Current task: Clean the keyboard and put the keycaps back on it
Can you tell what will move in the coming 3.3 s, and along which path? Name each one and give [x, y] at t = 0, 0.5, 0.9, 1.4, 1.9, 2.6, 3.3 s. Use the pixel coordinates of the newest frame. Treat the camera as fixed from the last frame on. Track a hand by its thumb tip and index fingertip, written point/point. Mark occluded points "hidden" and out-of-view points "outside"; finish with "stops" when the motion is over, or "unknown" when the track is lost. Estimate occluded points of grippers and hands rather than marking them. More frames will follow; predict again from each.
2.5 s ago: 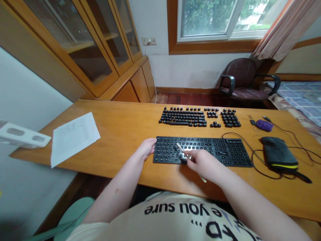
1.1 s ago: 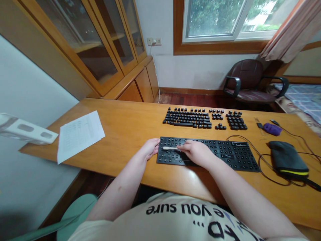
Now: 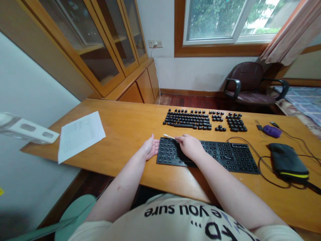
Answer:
white toothbrush: [178, 139] [188, 141] [174, 156] [173, 158] [191, 155] [198, 159] [198, 162]
left hand: [153, 135]/[164, 142] [154, 135]/[165, 142] [154, 135]/[164, 141] [155, 136]/[164, 141] [162, 143]/[164, 142] stops
right hand: [177, 142]/[173, 141] [188, 140]/[185, 140] [177, 156]/[172, 156] [175, 160]/[169, 159] [194, 156]/[188, 156] [201, 159]/[195, 160] [201, 162]/[196, 162]

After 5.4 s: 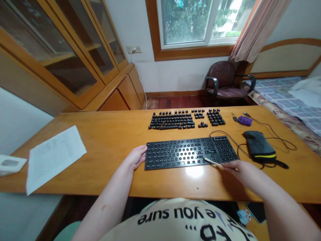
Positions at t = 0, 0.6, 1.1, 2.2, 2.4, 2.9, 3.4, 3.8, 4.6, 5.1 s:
white toothbrush: hidden [289, 154] [297, 162] hidden hidden [288, 159] stops
purple cloth: [245, 121] [245, 121] [245, 121] [244, 118] [250, 114] [243, 135] [252, 138] [236, 144] [185, 149] [186, 150]
black keycap: [150, 128] [150, 128] [150, 128] [150, 128] [150, 128] [150, 128] [149, 128] [147, 126] [179, 151] [183, 149]
left hand: [148, 149]/[151, 146] [149, 145]/[148, 142] [153, 144]/[148, 138] [161, 157]/[158, 143] [161, 157]/[158, 144] [148, 136]/[147, 130] [150, 129]/[148, 126] [148, 129]/[146, 126] [178, 150]/[182, 149] [182, 150]/[183, 147]

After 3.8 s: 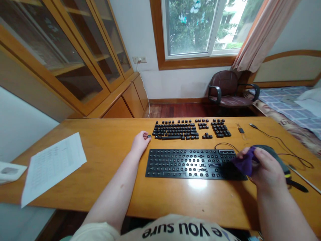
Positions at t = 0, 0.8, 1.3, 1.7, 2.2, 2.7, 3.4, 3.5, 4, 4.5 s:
purple cloth: [246, 163] [189, 164] [191, 165] [189, 167] [191, 167] stops
black keycap: [149, 136] [183, 165] [187, 164] [183, 163] [185, 162] stops
left hand: [151, 139]/[149, 135] [182, 164]/[186, 163] [186, 165]/[187, 162] [182, 164]/[185, 162] [185, 163]/[186, 160] [186, 165]/[188, 161] [188, 167]/[185, 163] [188, 167]/[185, 163] [187, 164]/[185, 159] [189, 165]/[187, 160]
right hand: [253, 151]/[247, 152] [184, 163]/[185, 158] [190, 157]/[187, 159] [186, 163]/[184, 160] [189, 162]/[187, 160] [190, 158]/[188, 164] [189, 166]/[188, 165] [188, 165]/[187, 166] [196, 154]/[189, 167] [192, 157]/[189, 159]

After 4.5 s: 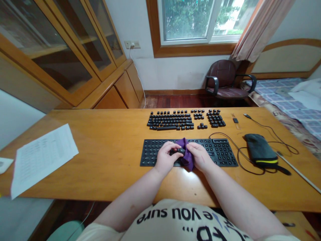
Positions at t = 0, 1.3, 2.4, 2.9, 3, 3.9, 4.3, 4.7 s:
right hand: [186, 146]/[183, 148] [183, 153]/[186, 150] [184, 153]/[181, 149] [185, 151]/[183, 150] stops

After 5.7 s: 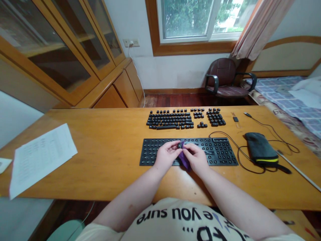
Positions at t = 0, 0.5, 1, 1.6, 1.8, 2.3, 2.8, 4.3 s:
black keycap: [180, 145] [174, 148] [139, 158] [141, 162] [141, 162] [141, 162] [139, 160] [142, 162]
left hand: [182, 150]/[180, 142] [172, 152]/[175, 142] [139, 160]/[141, 155] [141, 164]/[142, 160] [141, 164]/[142, 160] [141, 164]/[142, 161] [139, 162]/[141, 158] [142, 162]/[144, 161]

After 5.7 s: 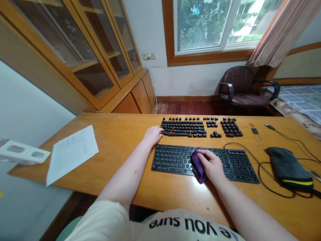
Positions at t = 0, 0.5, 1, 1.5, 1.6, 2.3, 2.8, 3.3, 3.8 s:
black keycap: [163, 133] [163, 135] [178, 145] [190, 156] [191, 158] stops
left hand: [162, 135]/[164, 132] [162, 136]/[163, 135] [176, 147]/[178, 144] [189, 160]/[187, 154] [190, 161]/[187, 156] [193, 165]/[183, 163] [193, 164]/[182, 160] [192, 163]/[182, 157] [193, 164]/[181, 160]
right hand: [198, 154]/[196, 152] [199, 154]/[196, 153] [198, 156]/[195, 154] [197, 157]/[193, 153] [197, 157]/[193, 153] [195, 158]/[195, 158] [194, 159]/[194, 159] [194, 163]/[191, 158] [195, 164]/[194, 159]

